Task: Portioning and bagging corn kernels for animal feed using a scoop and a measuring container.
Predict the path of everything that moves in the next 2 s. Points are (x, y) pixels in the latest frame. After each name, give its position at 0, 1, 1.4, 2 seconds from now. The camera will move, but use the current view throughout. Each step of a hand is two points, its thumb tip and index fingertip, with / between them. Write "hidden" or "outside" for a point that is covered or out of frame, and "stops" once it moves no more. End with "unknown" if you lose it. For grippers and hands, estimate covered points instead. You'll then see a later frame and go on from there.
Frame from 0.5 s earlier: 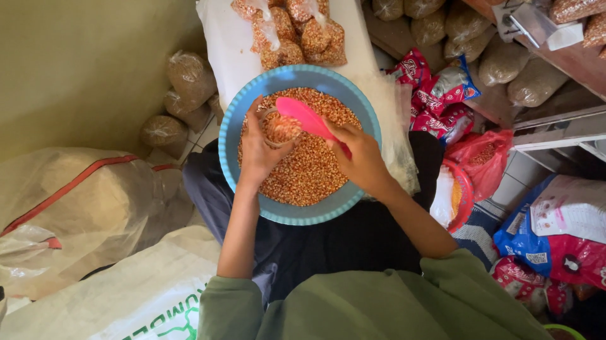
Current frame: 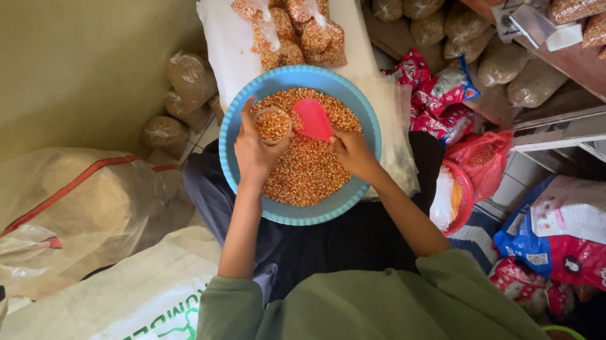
pink plastic scoop: (314, 121) (302, 128) (323, 119) (310, 116)
small clear measuring cup: (273, 127) (287, 141) (292, 138) (294, 143)
left hand: (296, 134)/(252, 96) (309, 156)/(273, 98) (304, 162)/(288, 120) (311, 164)/(289, 120)
right hand: (332, 139)/(326, 127) (328, 144)/(317, 127) (346, 144)/(339, 123) (378, 109)/(383, 109)

